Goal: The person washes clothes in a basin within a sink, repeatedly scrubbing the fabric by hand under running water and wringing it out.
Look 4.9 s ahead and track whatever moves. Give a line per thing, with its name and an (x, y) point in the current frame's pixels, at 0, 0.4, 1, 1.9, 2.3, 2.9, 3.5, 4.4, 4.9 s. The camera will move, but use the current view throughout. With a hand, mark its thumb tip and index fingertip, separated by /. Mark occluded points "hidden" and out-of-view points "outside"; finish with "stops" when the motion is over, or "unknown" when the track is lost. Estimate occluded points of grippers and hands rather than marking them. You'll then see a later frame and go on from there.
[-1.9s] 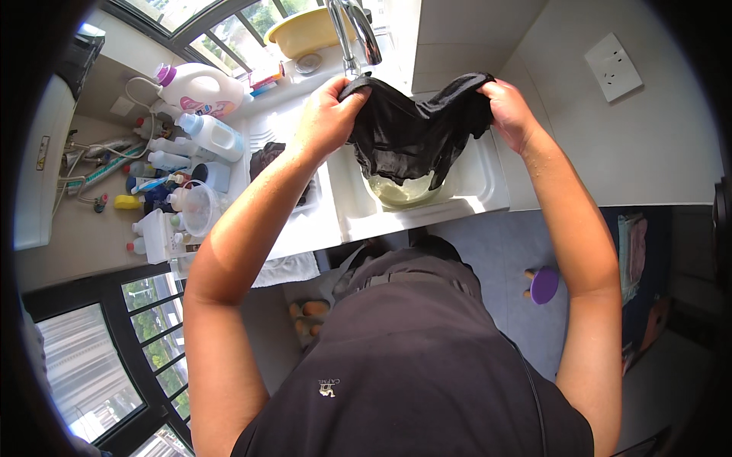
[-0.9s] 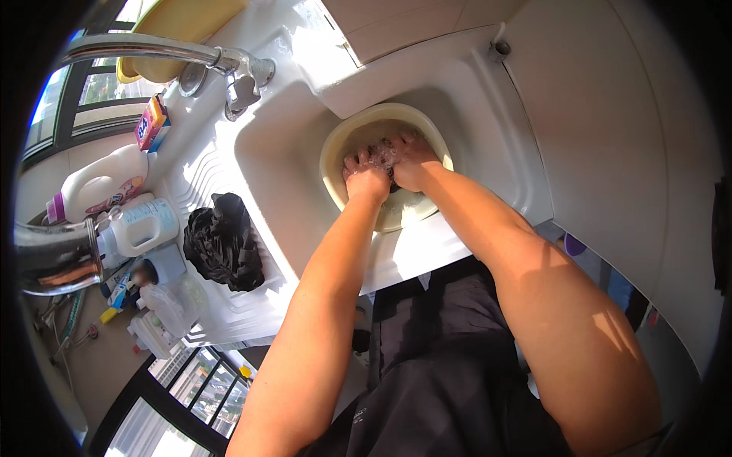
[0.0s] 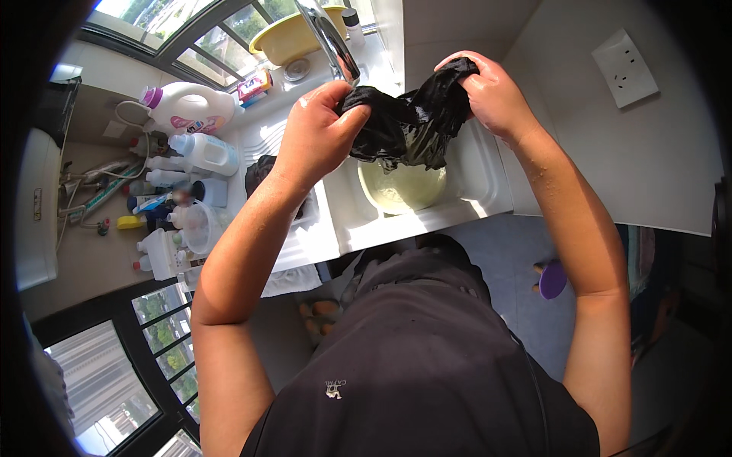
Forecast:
black underwear: (412, 123) (408, 111) (405, 109) (393, 171) (399, 164) (396, 169) (419, 131) (430, 97) (454, 76)
left hand: (365, 107)/(357, 107) (350, 68)/(346, 71) (366, 88)/(360, 89) (395, 182)/(390, 164) (395, 174)/(389, 160) (383, 159)/(379, 153) (372, 100)/(366, 90) outside (437, 127)/(421, 100)
right hand: (455, 68)/(437, 67) (470, 32)/(446, 30) (445, 49)/(415, 48) (401, 171)/(396, 156) (409, 169)/(404, 154) (410, 156)/(403, 147) (465, 59)/(453, 50) (454, 29)/(430, 16) (463, 26)/(450, 22)

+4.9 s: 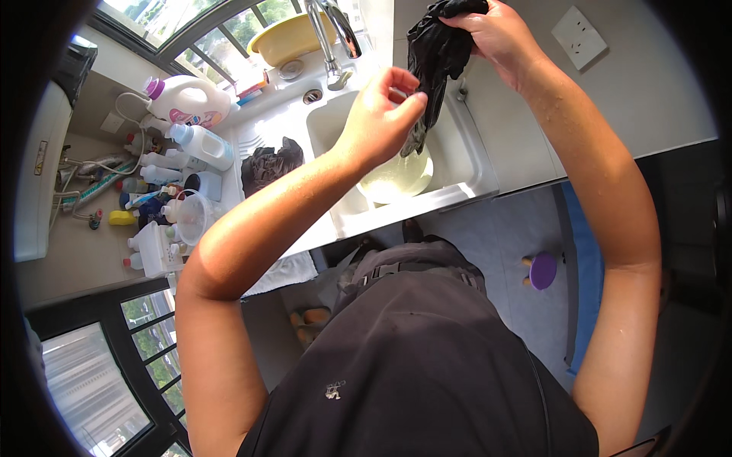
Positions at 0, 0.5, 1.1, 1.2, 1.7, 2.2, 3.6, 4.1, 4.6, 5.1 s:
black underwear: (437, 55) (439, 66) (391, 115) (388, 116) (349, 126) (373, 119) (379, 158) (380, 147) (372, 159) (375, 150)
left hand: (426, 98)/(410, 80) (411, 105)/(410, 99) (390, 122)/(392, 103) (389, 123)/(392, 104) (335, 121)/(321, 104) (375, 132)/(352, 121) (376, 173)/(371, 169) (372, 161)/(368, 156) (381, 166)/(381, 170) (380, 164)/(372, 164)
right hand: (443, 15)/(432, 13) (466, 38)/(460, 33) (395, 137)/(417, 101) (369, 148)/(398, 95) (373, 152)/(365, 135) (380, 113)/(372, 107) (386, 160)/(376, 146) (388, 157)/(386, 137) (374, 149)/(365, 142) (386, 153)/(381, 145)

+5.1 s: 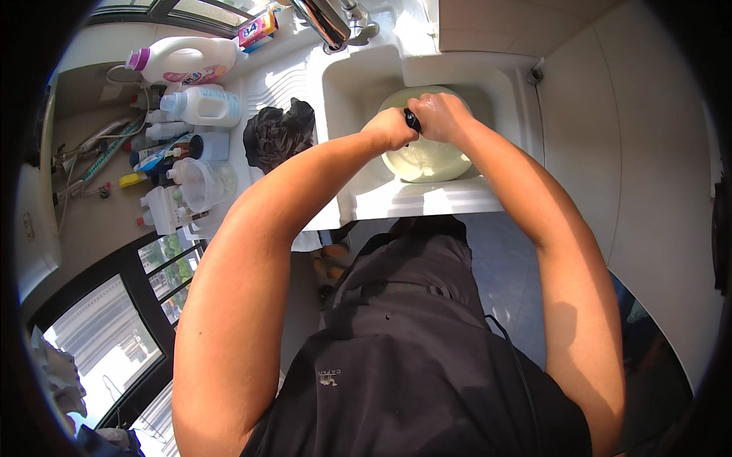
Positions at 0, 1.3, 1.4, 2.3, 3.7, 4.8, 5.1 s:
black underwear: (411, 120) (350, 118) (351, 117) (393, 58) (396, 59) (406, 123) (414, 130)
pale green plastic basin: (427, 136) (450, 110) (451, 109) (417, 131) (456, 119) (424, 136) (424, 136)
left hand: (414, 139)/(405, 135) (366, 139)/(366, 141) (366, 138)/(367, 141) (368, 76)/(382, 34) (367, 71)/(381, 38) (396, 138)/(385, 118) (401, 124)/(391, 123)
right hand: (424, 127)/(420, 114) (505, 139)/(509, 145) (507, 139)/(512, 146) (457, 156)/(461, 142) (505, 143)/(505, 112) (476, 139)/(484, 127) (473, 146)/(477, 137)

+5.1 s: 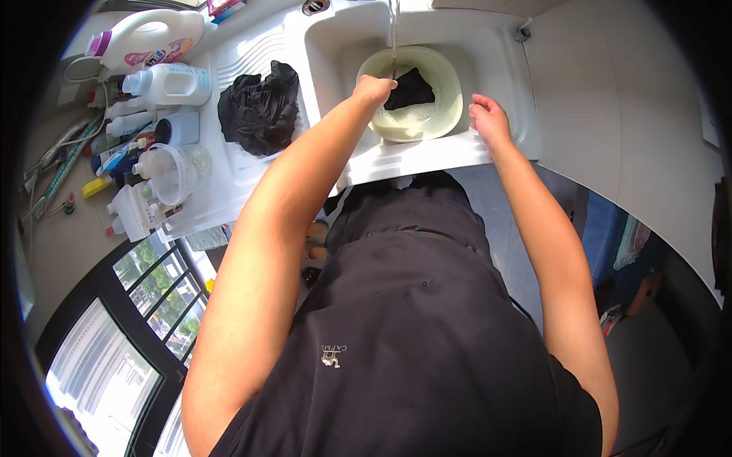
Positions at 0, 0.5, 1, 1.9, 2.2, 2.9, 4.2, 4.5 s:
black underwear: (408, 90) (417, 87) (420, 92) (420, 99) (432, 94) (419, 107) (414, 92) (415, 95)
left hand: (396, 84)/(382, 84) (389, 53)/(397, 59) (408, 102)/(401, 97) (399, 104)/(397, 99) (396, 84)/(395, 81) (412, 116)/(409, 85) (397, 125)/(395, 114) (415, 117)/(407, 81)
right hand: (470, 105)/(472, 97) (456, 100)/(452, 96) (428, 107)/(430, 105) (440, 96)/(449, 98) (457, 78)/(456, 66) (423, 112)/(424, 87) (435, 120)/(431, 113) (414, 107)/(417, 80)

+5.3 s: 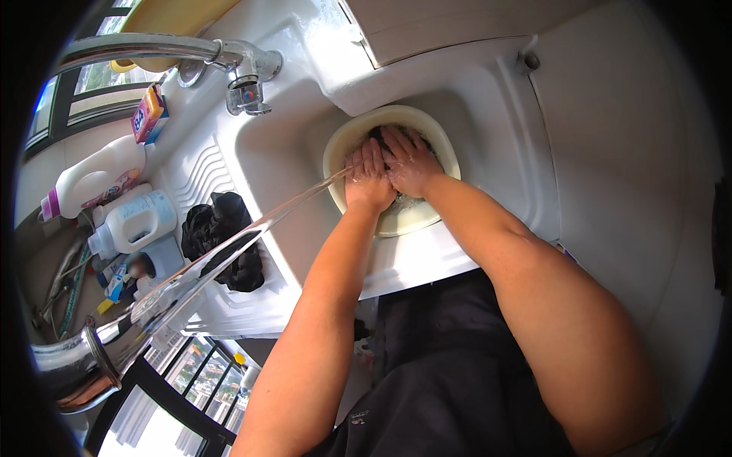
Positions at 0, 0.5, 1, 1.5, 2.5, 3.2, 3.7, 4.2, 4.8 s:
black underwear: (387, 153) (379, 140) (386, 167) (377, 162) (383, 165) (404, 193) (406, 180) (398, 179) (385, 160)
left hand: (391, 174)/(373, 140) (374, 157)/(368, 138) (403, 187)/(378, 145) (376, 157)/(367, 142) (387, 167)/(371, 147) (400, 178)/(391, 146) (393, 183)/(379, 147) (397, 180)/(381, 144) (378, 170)/(367, 153)
right hand: (386, 170)/(376, 142) (389, 151)/(380, 119) (392, 176)/(386, 145) (383, 146)/(377, 133) (385, 166)/(373, 146) (341, 160)/(349, 149) (327, 114)/(341, 120) (396, 171)/(387, 142) (399, 161)/(391, 146)

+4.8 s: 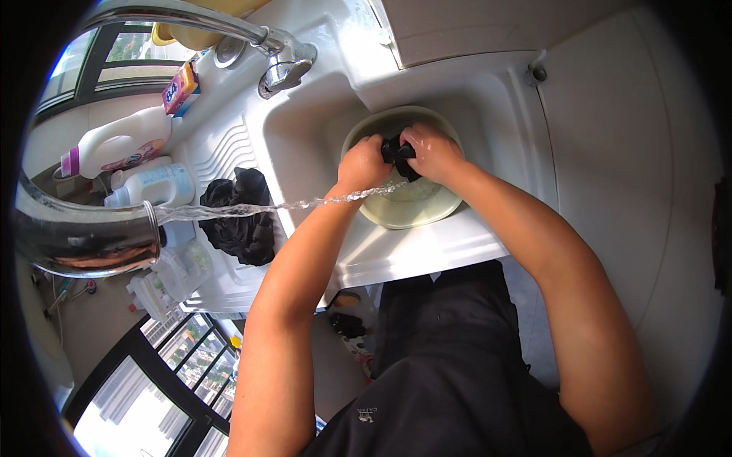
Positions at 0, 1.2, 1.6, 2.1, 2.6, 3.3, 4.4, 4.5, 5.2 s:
black underwear: (399, 157) (414, 173) (421, 165) (420, 185) (395, 216) (424, 222) (385, 218) (387, 217) (372, 259)
left hand: (392, 165)/(382, 148) (401, 171)/(403, 161) (413, 181)/(404, 168) (349, 170)/(352, 154) (347, 214)/(332, 180) (443, 203)/(439, 164) (285, 224)/(271, 207) (285, 219)/(271, 198) (226, 277)/(217, 253)
right hand: (412, 158)/(406, 143) (423, 160)/(423, 156) (438, 139)/(437, 135) (470, 172)/(481, 145) (524, 151)/(533, 142) (430, 214)/(470, 138) (495, 187)/(483, 166) (499, 184)/(486, 163) (645, 129)/(596, 42)

